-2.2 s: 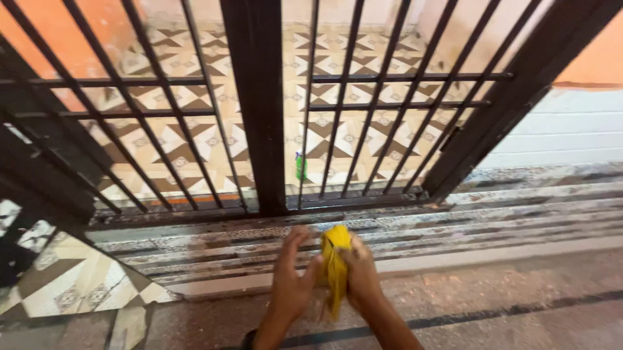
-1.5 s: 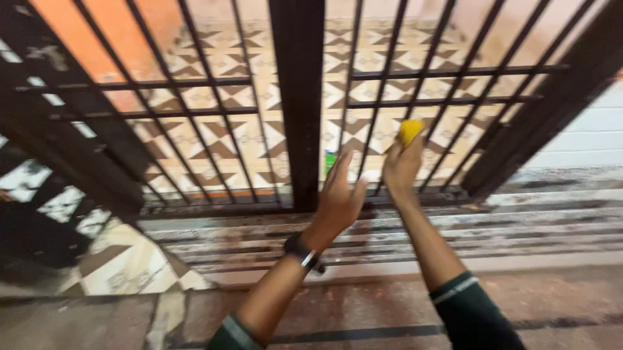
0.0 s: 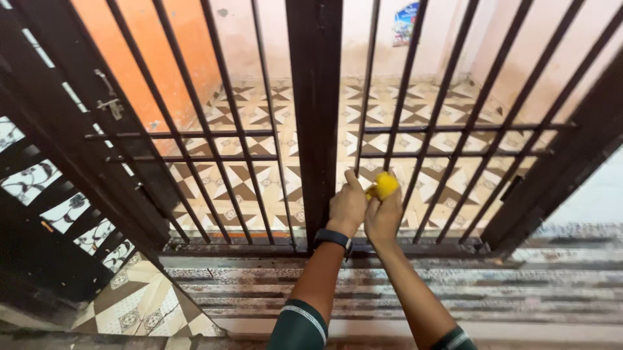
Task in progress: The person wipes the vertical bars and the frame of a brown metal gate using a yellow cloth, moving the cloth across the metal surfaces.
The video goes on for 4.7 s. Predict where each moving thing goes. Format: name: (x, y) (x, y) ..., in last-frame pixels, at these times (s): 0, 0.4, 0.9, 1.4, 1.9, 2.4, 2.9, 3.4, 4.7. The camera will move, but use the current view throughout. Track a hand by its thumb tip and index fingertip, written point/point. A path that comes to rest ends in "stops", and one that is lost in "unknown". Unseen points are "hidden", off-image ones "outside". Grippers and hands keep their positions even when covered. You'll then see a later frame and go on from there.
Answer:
yellow cloth: (385, 186) (382, 172) (381, 179) (368, 231) (378, 190) (378, 192) (379, 184) (379, 190) (374, 266)
left hand: (365, 189)/(349, 173) (356, 192)/(345, 175) (355, 188)/(340, 169) (350, 190)/(339, 172) (354, 187)/(338, 171) (364, 188)/(340, 176) (357, 193)/(343, 176) stops
right hand: (379, 198)/(385, 178) (378, 182)/(381, 168) (369, 190)/(377, 190) (362, 230)/(362, 231) (368, 187)/(370, 184) (368, 195)/(370, 189) (374, 188)/(373, 182) (370, 191)/(371, 186) (384, 246)/(384, 243)

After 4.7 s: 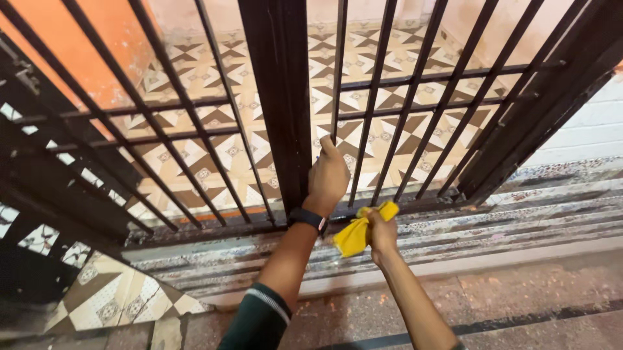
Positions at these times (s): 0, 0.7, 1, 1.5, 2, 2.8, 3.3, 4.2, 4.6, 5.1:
yellow cloth: (360, 231) (409, 122) (420, 120) (420, 100) (411, 111) (425, 79) (412, 82) (437, 111) (439, 121) (462, 111)
left hand: (336, 157)/(325, 136) (333, 145)/(327, 136) (331, 140)/(326, 135) (328, 141)/(323, 135) (325, 145)/(322, 135) (324, 146)/(321, 141) (322, 145)/(319, 141) (318, 145)/(316, 144) (319, 142)/(317, 141) (311, 146)/(311, 146)
right hand: (370, 211)/(369, 208) (406, 119)/(414, 98) (418, 114)/(427, 95) (414, 100)/(425, 81) (402, 118)/(422, 91) (427, 66)/(440, 49) (415, 77)/(421, 42) (437, 109)/(450, 84) (431, 113)/(444, 90) (453, 112)/(476, 82)

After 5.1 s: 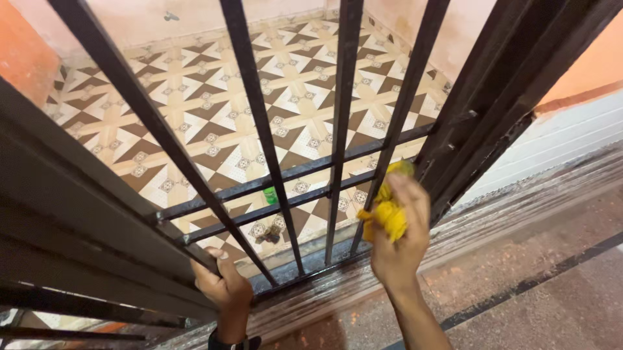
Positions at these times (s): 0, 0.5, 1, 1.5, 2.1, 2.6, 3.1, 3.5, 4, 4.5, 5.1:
yellow cloth: (388, 212) (382, 224) (358, 214) (365, 211) (357, 262) (382, 206) (392, 189) (358, 224) (356, 223) (347, 236) (344, 217)
left hand: (219, 254)/(220, 253) (271, 268)/(229, 273) (265, 233)/(277, 237) (262, 238)/(275, 246) (260, 239)/(272, 249) (262, 237)/(273, 249) (263, 236)/(272, 251) (265, 238)/(273, 252) (264, 237)/(272, 250) (261, 237)/(270, 249) (270, 236)/(279, 250)
right hand: (379, 207)/(398, 177) (367, 217)/(387, 191) (348, 213)/(362, 199) (361, 186)/(366, 185) (359, 246)/(367, 216) (366, 217)/(390, 208) (370, 207)/(408, 180) (353, 229)/(362, 210) (335, 229)/(359, 206) (342, 235)/(345, 217) (323, 239)/(332, 229)

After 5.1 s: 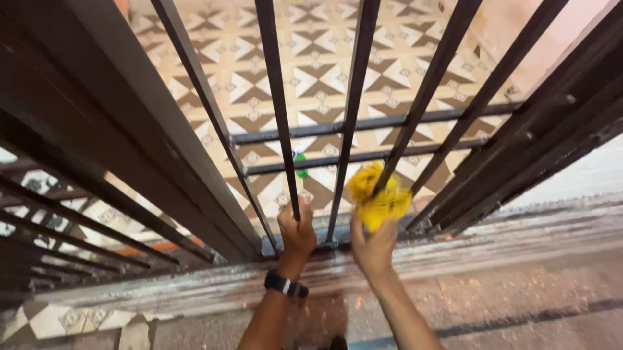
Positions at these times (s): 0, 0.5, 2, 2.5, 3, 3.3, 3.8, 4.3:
yellow cloth: (380, 196) (385, 172) (311, 215) (306, 218) (336, 207) (327, 230) (307, 255) (295, 212)
left hand: (304, 198)/(309, 213) (306, 199)/(308, 209) (287, 213)/(288, 200) (264, 198)/(278, 206) (285, 202)/(299, 206) (303, 217)/(307, 213) (321, 265)/(301, 246) (306, 230)/(296, 209)
right hand: (354, 213)/(365, 206) (384, 190)/(394, 166) (303, 211)/(311, 204) (300, 214)/(304, 203) (333, 203)/(334, 191) (322, 233)/(331, 224) (321, 278)/(322, 239) (341, 281)/(340, 263)

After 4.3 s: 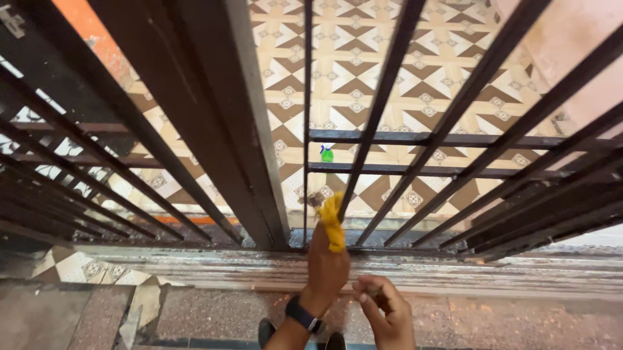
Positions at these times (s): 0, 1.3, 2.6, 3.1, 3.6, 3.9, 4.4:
yellow cloth: (332, 222) (337, 232) (348, 215) (330, 223) (321, 237) (333, 216) (413, 238)
left hand: (340, 241)/(335, 220) (345, 250)/(324, 221) (311, 229)/(305, 211) (304, 229)/(298, 215) (304, 231)/(300, 216) (304, 232)/(300, 216) (300, 229)/(297, 214)
right hand: (364, 297)/(365, 280) (364, 284)/(365, 266) (341, 235)/(353, 208) (326, 236)/(341, 209) (312, 240)/(321, 221) (325, 224)/(346, 201) (400, 245)/(423, 239)

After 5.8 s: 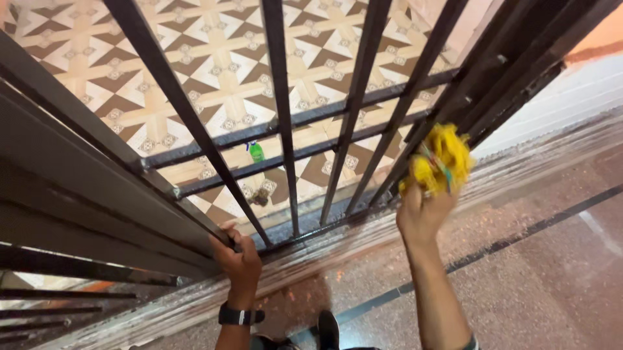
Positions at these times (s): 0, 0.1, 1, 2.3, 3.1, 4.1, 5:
yellow cloth: (439, 161) (416, 149) (437, 159) (389, 188) (362, 215) (337, 221) (304, 247)
left hand: (242, 235)/(233, 224) (244, 234)/(235, 224) (250, 229)/(239, 220) (244, 230)/(234, 224) (249, 229)/(240, 221) (252, 227)/(241, 220) (255, 225)/(245, 218)
right hand: (420, 175)/(414, 159) (408, 164)/(405, 150) (425, 166)/(426, 157) (390, 202)/(399, 185) (364, 208)/(354, 203) (341, 228)/(341, 208) (311, 258)/(314, 222)

